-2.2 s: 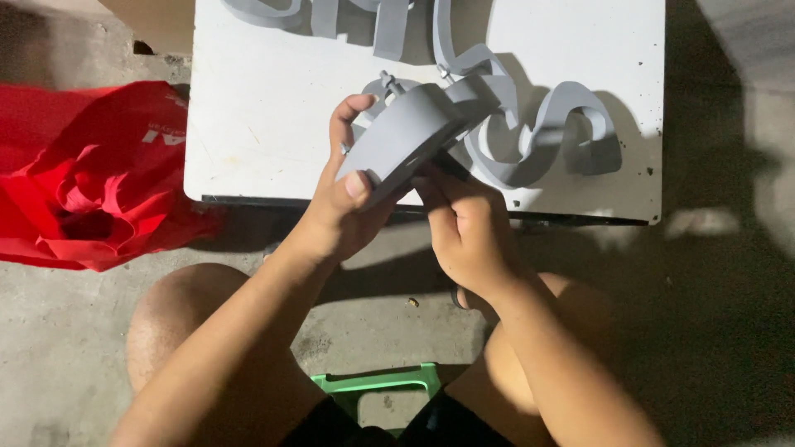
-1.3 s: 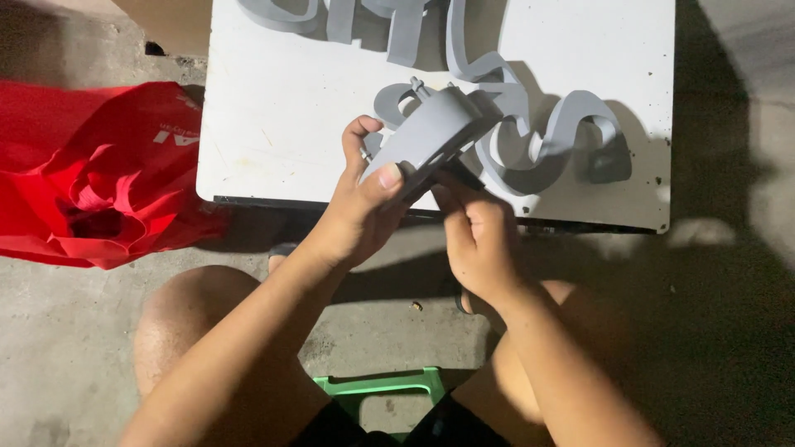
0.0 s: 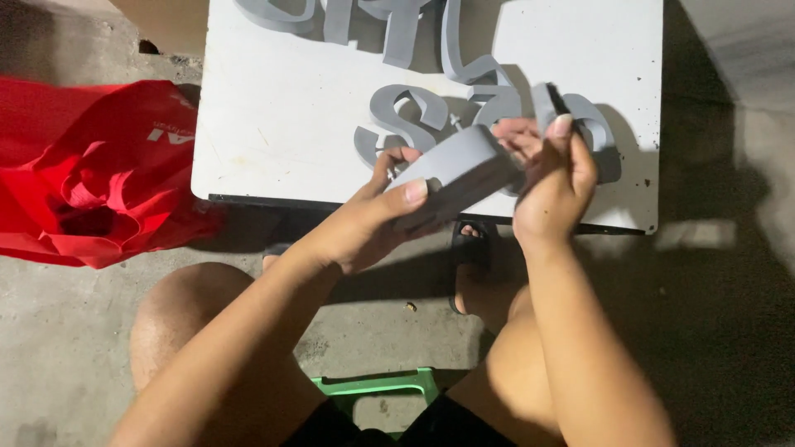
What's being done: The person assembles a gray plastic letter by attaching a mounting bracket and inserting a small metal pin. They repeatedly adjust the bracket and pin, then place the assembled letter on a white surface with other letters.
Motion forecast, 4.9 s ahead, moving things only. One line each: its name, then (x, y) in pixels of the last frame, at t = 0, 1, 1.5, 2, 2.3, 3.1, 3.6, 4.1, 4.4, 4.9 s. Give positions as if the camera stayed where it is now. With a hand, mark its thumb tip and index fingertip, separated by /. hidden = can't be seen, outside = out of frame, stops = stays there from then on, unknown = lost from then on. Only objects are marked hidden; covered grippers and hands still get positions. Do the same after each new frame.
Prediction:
large gray plastic letter S: (453, 178) (479, 152) (473, 167) (449, 121) (451, 122) (450, 125) (440, 118) (452, 124) (454, 121) (444, 116)
folded piece of gray sandpaper: (550, 109) hidden hidden (460, 207) (444, 190) (448, 184) (450, 180) stops
left hand: (427, 189)/(427, 152) (402, 221)/(456, 163) (394, 239)/(432, 127) (393, 182)/(408, 111) (400, 180)/(418, 124) (401, 182)/(422, 106) (399, 185)/(423, 125) (410, 196)/(397, 96) (417, 194)/(406, 110) (409, 184)/(408, 99)
right hand: (572, 118)/(528, 122) (546, 140)/(509, 160) (518, 168)/(508, 151) (423, 211)/(426, 172) (431, 209)/(410, 171) (429, 198)/(425, 230) (436, 200)/(405, 165) (426, 202)/(429, 241) (429, 195)/(411, 164) (436, 193)/(427, 231)

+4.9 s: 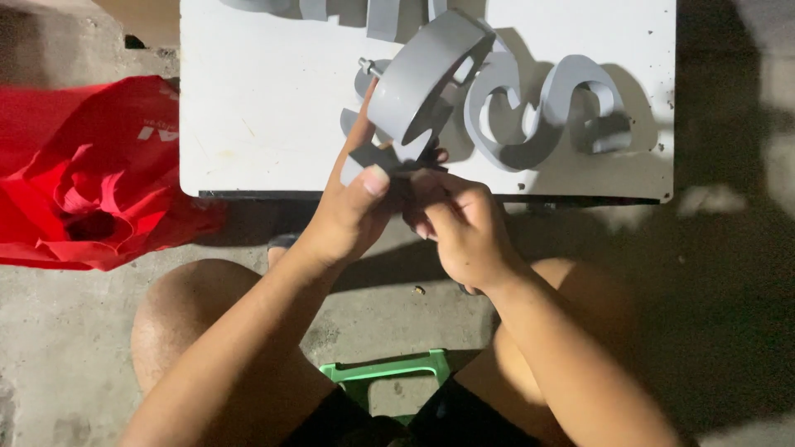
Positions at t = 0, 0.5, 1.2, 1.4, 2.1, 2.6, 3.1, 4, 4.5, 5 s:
large gray plastic letter S: (422, 94) (431, 93) (459, 112) (457, 99) (452, 107) (463, 114) (443, 105) (441, 117) (481, 147) (472, 156)
folded piece of gray sandpaper: (439, 163) (440, 161) (438, 176) (448, 170) (456, 163) hidden hidden (501, 156) (550, 95) (545, 116)
left hand: (384, 175)/(386, 78) (393, 176)/(376, 81) (410, 188)/(378, 71) (420, 173)/(402, 89) (426, 160)/(381, 100) (428, 153)/(381, 97) (418, 155)/(373, 109) (420, 144)/(365, 118) (417, 160)/(442, 138) (455, 239)/(454, 162)
right hand: (420, 180)/(415, 221) (415, 179)/(397, 190) (430, 197)/(429, 235) (425, 179)/(406, 141) (428, 174)/(415, 144) (439, 187)/(428, 200) (428, 186)/(438, 215) (484, 188)/(451, 159) (607, 104)/(551, 125) (515, 145)/(520, 140)

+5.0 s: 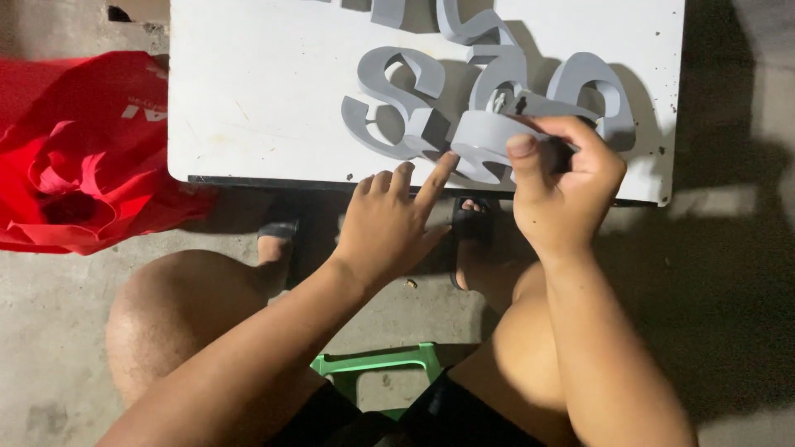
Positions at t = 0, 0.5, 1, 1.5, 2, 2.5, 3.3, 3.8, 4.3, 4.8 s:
large gray plastic letter S: (472, 147) (475, 148) (519, 132) (466, 141) (414, 131) (420, 130) (423, 116) (423, 121) (427, 135) (431, 138)
folded piece of gray sandpaper: (549, 108) (557, 109) (572, 104) (591, 98) (614, 90) (463, 154) (438, 156) (428, 162) (477, 149) (439, 176)
left hand: (449, 231)/(452, 153) (467, 230)/(461, 154) (468, 219)/(456, 155) (359, 156)/(452, 142) (327, 143)/(407, 113) (381, 160)/(370, 111) (384, 148)/(362, 75) (376, 155)/(371, 79) (392, 166)/(371, 85) (393, 171)/(370, 93)
right hand: (517, 136)/(521, 132) (541, 112)/(540, 139) (667, 120)/(583, 71) (595, 120)/(494, 65) (580, 125)/(595, 77) (441, 183)/(428, 143) (421, 183)/(420, 203) (426, 182)/(404, 199) (462, 158)/(450, 194) (423, 202)/(410, 230)

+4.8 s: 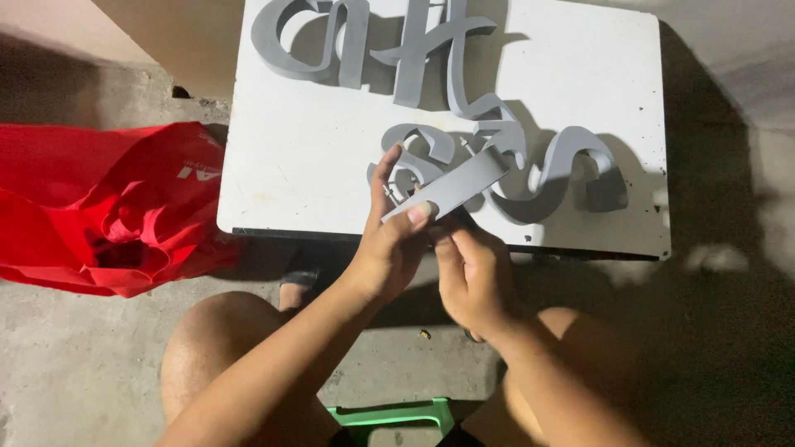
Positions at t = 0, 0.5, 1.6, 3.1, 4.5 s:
folded piece of gray sandpaper: (460, 220) (449, 224) (448, 223) (434, 227) (472, 211)
left hand: (423, 215)/(402, 154) (414, 212)/(399, 151) (415, 212)/(405, 158) (381, 193)/(456, 195) (424, 198)/(463, 193)
right hand: (446, 241)/(434, 265) (444, 230)/(436, 268) (438, 229)/(436, 271) (421, 237)/(408, 261) (465, 224)/(470, 231)

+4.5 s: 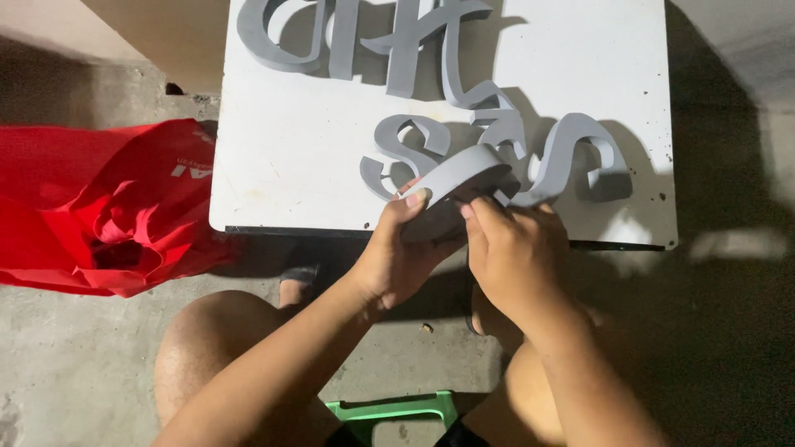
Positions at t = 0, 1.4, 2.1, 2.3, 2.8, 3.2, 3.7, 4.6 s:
large gray plastic letter S: (453, 189) (430, 170) (433, 170) (443, 172) (437, 175) (444, 178) (449, 176) (436, 181)
folded piece of gray sandpaper: (470, 197) (423, 195) (425, 196) (443, 202) (431, 200) (452, 197) (490, 183) (428, 206)
left hand: (418, 185)/(460, 179) (387, 168)/(439, 171) (402, 167)/(439, 168) (414, 172)/(450, 170) (404, 173)/(439, 175) (411, 179)/(443, 179) (416, 178)/(442, 173) (406, 172)/(437, 177)
right hand: (463, 211)/(468, 218) (443, 207)/(432, 197) (442, 213)/(434, 204) (460, 206)/(459, 210) (444, 210)/(443, 209) (472, 200)/(468, 201) (503, 183)/(497, 183) (440, 215)/(437, 219)

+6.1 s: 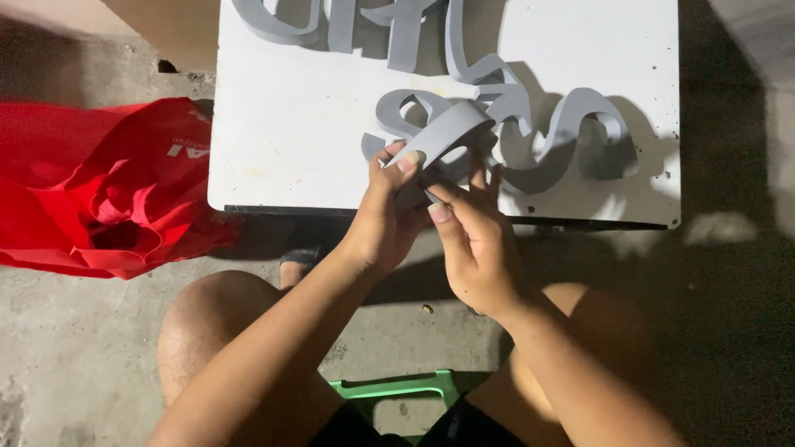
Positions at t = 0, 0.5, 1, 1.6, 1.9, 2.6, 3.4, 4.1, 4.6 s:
large gray plastic letter S: (437, 151) (434, 152) (444, 152) (445, 160) (461, 172) (488, 202) (462, 211) (458, 218) (444, 193)
folded piece of gray sandpaper: (432, 191) (426, 184) (434, 197) (498, 152) (528, 131) (544, 148) (520, 138) (525, 150) (509, 168)
left hand: (408, 159)/(410, 144) (405, 153)/(425, 147) (414, 164)/(410, 144) (419, 172)/(413, 143) (407, 194)/(435, 135) (466, 223)/(448, 186) (413, 170)/(424, 170) (426, 183)/(437, 203) (437, 225)/(400, 150)
right hand: (436, 209)/(419, 199) (434, 204)/(435, 199) (438, 210)/(429, 206) (482, 173)/(472, 168) (554, 158)/(532, 140) (587, 139)/(561, 175) (546, 145)/(530, 162) (550, 144)/(534, 163) (491, 176)/(492, 147)

